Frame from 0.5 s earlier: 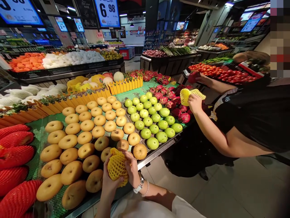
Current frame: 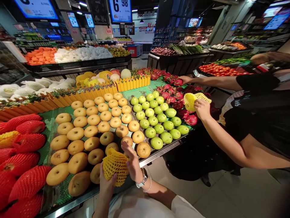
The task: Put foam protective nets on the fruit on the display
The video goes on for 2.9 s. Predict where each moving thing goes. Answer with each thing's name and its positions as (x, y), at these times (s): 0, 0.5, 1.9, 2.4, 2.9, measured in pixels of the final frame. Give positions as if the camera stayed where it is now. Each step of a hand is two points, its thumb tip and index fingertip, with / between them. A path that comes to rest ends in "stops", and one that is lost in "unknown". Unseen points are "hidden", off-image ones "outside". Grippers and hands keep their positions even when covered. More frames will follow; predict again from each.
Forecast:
yellow foam net: (116, 167) (75, 186) hidden hidden (61, 192)
left hand: (116, 170)/(107, 159) (86, 191)/(61, 188) unknown
right hand: (122, 164)/(118, 148) (121, 162)/(120, 148) (158, 153)/(159, 149) (159, 176)/(157, 171) (139, 212)/(138, 197)

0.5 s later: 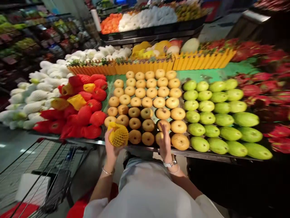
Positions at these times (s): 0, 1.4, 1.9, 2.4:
yellow foam net: (118, 135) hidden hidden (108, 134)
right hand: (156, 138)/(158, 126) (198, 151)/(201, 149) (189, 171)/(187, 166) (153, 179)/(155, 170)

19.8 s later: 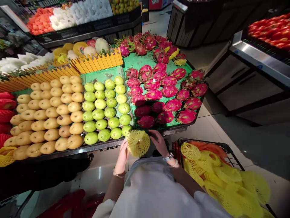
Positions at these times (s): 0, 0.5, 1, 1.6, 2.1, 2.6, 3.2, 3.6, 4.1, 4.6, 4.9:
yellow foam net: (138, 143) (129, 137) (131, 137) (137, 129) (140, 125) (125, 124) (134, 125) (119, 128) (108, 134) (116, 134) (122, 130)
pink dragon fruit: (146, 122) (146, 122) (146, 123) (158, 115) (165, 114) (170, 111) (170, 116) (163, 120) (159, 120) (161, 120) (164, 119)
left hand: (127, 141)/(131, 137) (129, 145)/(130, 150) (126, 140)/(124, 135) (126, 133)/(129, 128) (134, 127)/(132, 123) (120, 124)/(124, 120) (128, 124)/(127, 120) (106, 140)/(112, 128) (92, 153)/(94, 138) (102, 144)/(108, 134) (109, 138)/(114, 129)
right hand: (150, 136)/(148, 131) (148, 129)/(143, 118) (148, 128)/(145, 117) (160, 117)/(157, 111) (167, 116)/(165, 111) (176, 113)/(167, 110) (177, 116)/(164, 113) (172, 118)/(161, 114) (166, 119)/(158, 117) (168, 118)/(159, 117) (169, 119)/(160, 118)

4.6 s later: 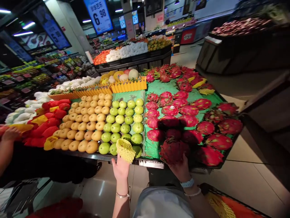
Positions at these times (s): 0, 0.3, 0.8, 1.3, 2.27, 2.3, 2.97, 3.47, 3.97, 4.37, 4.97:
yellow foam net: (126, 150) (132, 149) (137, 157) (141, 158) (151, 156) (152, 157) (146, 154) (143, 156) (144, 151) (146, 158) (141, 151)
pink dragon fruit: (173, 151) (173, 151) (173, 154) (162, 165) (164, 157) (165, 157) (164, 157) (155, 157) (155, 149) (149, 150) (146, 141)
left hand: (112, 156)/(119, 148) (119, 152)/(125, 145) (133, 150)/(130, 147) (136, 148)/(137, 149) (148, 149)/(148, 147) (149, 149)/(149, 147) (142, 152)/(140, 147) (141, 150)/(144, 148) (143, 151)/(148, 145) (137, 149)/(145, 144) (134, 149)/(142, 143)
right hand: (183, 151)/(172, 147) (183, 153)/(173, 148) (185, 156)/(174, 149) (173, 171)/(165, 154) (174, 163)/(165, 151) (174, 162)/(165, 152) (171, 161)/(167, 150) (157, 160)/(156, 146) (161, 148)/(156, 138) (151, 146)/(149, 139) (152, 152)/(149, 154)

